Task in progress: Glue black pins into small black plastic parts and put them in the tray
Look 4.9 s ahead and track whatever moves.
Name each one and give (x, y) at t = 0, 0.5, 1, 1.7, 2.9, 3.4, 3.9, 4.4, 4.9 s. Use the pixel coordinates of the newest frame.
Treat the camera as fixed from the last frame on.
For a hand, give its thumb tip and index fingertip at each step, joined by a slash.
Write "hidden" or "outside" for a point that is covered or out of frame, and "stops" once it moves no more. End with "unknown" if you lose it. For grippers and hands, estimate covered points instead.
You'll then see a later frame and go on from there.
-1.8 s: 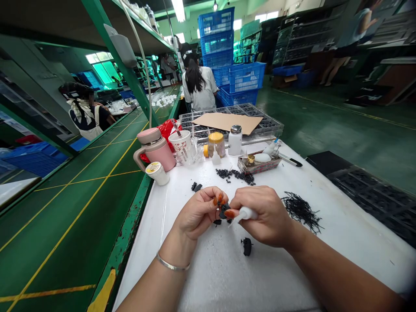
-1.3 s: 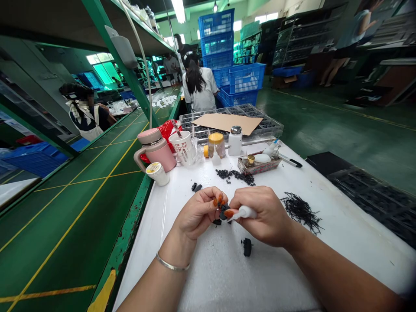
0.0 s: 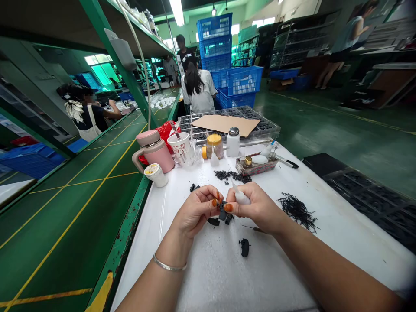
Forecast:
white glue bottle: (240, 197) (259, 175) (253, 192) (248, 202) (277, 190) (283, 192) (290, 187) (292, 183) (249, 176)
small black plastic part: (223, 211) (240, 183) (248, 204) (245, 216) stops
small black plastic part: (197, 188) (197, 188) (197, 188) (195, 189) (217, 188) (223, 193) (226, 194) (224, 194) (210, 188)
left hand: (221, 200)/(218, 199) (201, 180)/(198, 181) (197, 180)/(193, 179) (198, 193)/(198, 187) (214, 190)/(219, 185) (222, 196)/(227, 191) (226, 198)/(228, 195) (225, 198)/(228, 195) (215, 194)/(217, 188)
right hand: (223, 211)/(235, 213) (242, 181)/(246, 186) (253, 202)/(256, 204) (248, 214)/(254, 211) (285, 201)/(278, 200) (286, 202)/(283, 198) (290, 195)/(290, 197) (287, 192)/(283, 193) (233, 182)/(230, 181)

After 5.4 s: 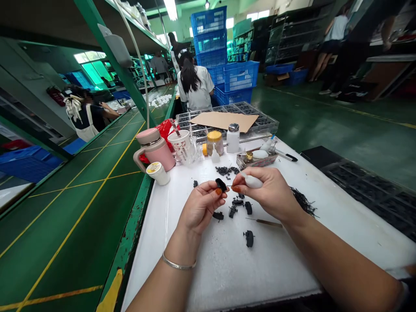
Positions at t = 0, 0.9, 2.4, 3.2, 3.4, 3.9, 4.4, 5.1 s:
white glue bottle: (252, 181) (240, 194) (262, 166) (258, 168) (258, 167) (258, 167) (258, 168) (265, 157)
right hand: (233, 186)/(233, 186) (240, 195)/(231, 195) (254, 170)/(256, 165) (250, 169)/(251, 169) (251, 170)/(252, 169) (249, 170)/(252, 170) (250, 170)/(253, 170) (261, 159)/(266, 153)

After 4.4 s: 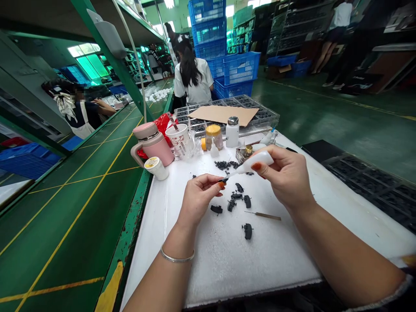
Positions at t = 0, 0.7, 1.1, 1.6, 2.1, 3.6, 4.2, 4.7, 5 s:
white glue bottle: (257, 160) (264, 149) (239, 175) (245, 171) (246, 171) (248, 177) (245, 185) stops
small black plastic part: (224, 180) (223, 175) (228, 185) (226, 179) (230, 181) (230, 188) (228, 192) stops
left hand: (225, 182)/(225, 181) (221, 180)/(220, 178) (226, 185)/(226, 183) (229, 185)/(223, 181) (223, 181)/(223, 179) (219, 181)/(215, 176) (220, 180)/(218, 183) (221, 181)/(218, 186) (222, 182)/(218, 187)
right hand: (249, 162)/(252, 162) (260, 151)/(266, 145) (225, 178)/(228, 184) (225, 180)/(229, 176) (228, 176)/(234, 181) (230, 179)/(236, 191) (230, 187)/(238, 195) (230, 188)/(234, 195) (230, 189)/(234, 195)

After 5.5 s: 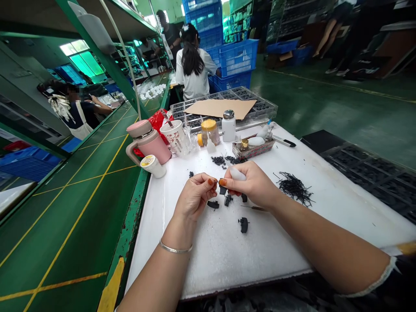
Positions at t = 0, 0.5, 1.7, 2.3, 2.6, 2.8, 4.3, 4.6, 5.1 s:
white glue bottle: (237, 174) (235, 177) (241, 182) (240, 180) (240, 173) (238, 170) (294, 170) (255, 165) (239, 172)
small black plastic part: (222, 189) (220, 191) (236, 198) (242, 206) stops
small black plastic part: (191, 174) (191, 174) (191, 174) (191, 174) (191, 174) (190, 175) (207, 174) stops
left hand: (215, 179)/(212, 184) (213, 183)/(209, 186) (191, 163)/(195, 169) (164, 158)/(172, 164) (192, 177)/(191, 169) (195, 180)/(195, 175) (214, 181)/(210, 164) (212, 177)/(208, 164) (214, 178)/(213, 167)
right hand: (219, 183)/(230, 189) (218, 186)/(230, 194) (232, 201)/(241, 201) (232, 194)/(248, 193) (229, 181)/(243, 183) (228, 179)/(242, 182) (279, 178)/(279, 180) (246, 170)/(250, 174) (237, 175)/(226, 172)

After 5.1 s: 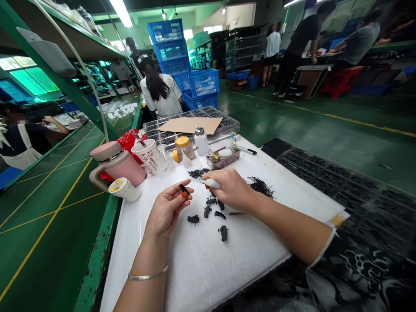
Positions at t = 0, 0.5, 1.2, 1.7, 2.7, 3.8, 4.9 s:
white glue bottle: (212, 183) (220, 189) (213, 201) (212, 203) (213, 199) (213, 191) (222, 178)
small black plastic part: (184, 190) (189, 193) (193, 195) (195, 195) (196, 198) (196, 197) (192, 193)
thin black pin: (198, 181) (200, 191) hidden hidden hidden hidden hidden
left hand: (189, 192)/(188, 182) (194, 196)/(193, 189) (200, 203)/(197, 197) (202, 204)/(197, 199) (201, 203)/(200, 201) (201, 201)/(199, 200) (199, 196)/(197, 193)
right hand: (210, 186)/(201, 185) (207, 195)/(204, 190) (207, 202)/(204, 200) (206, 203)/(203, 203) (201, 207)/(204, 203) (201, 200)/(208, 199) (214, 181)/(216, 177)

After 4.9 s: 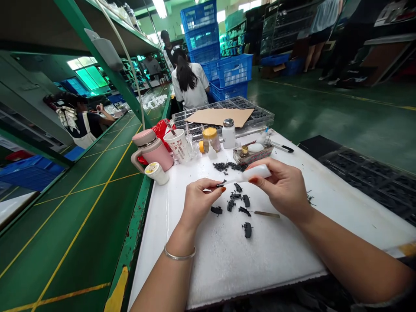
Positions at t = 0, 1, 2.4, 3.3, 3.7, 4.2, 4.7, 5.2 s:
white glue bottle: (256, 173) (255, 174) (257, 164) (246, 182) (247, 180) (246, 187) (276, 159) (271, 159)
small black plastic part: (220, 185) (221, 186) (222, 185) (229, 184) (228, 185) (230, 190) (265, 166) (252, 167)
left hand: (227, 189)/(224, 186) (227, 189)/(224, 186) (227, 191)/(222, 185) (232, 189)/(228, 187) (232, 189)/(230, 187) (235, 194)/(231, 194) (213, 178)/(212, 178) (215, 171)/(214, 171)
right hand: (247, 175)/(248, 171) (246, 176)/(248, 173) (249, 175)/(255, 160) (230, 187)/(232, 190) (230, 184)/(230, 183) (232, 191)/(235, 196) (261, 157)/(265, 169) (255, 161)/(257, 171)

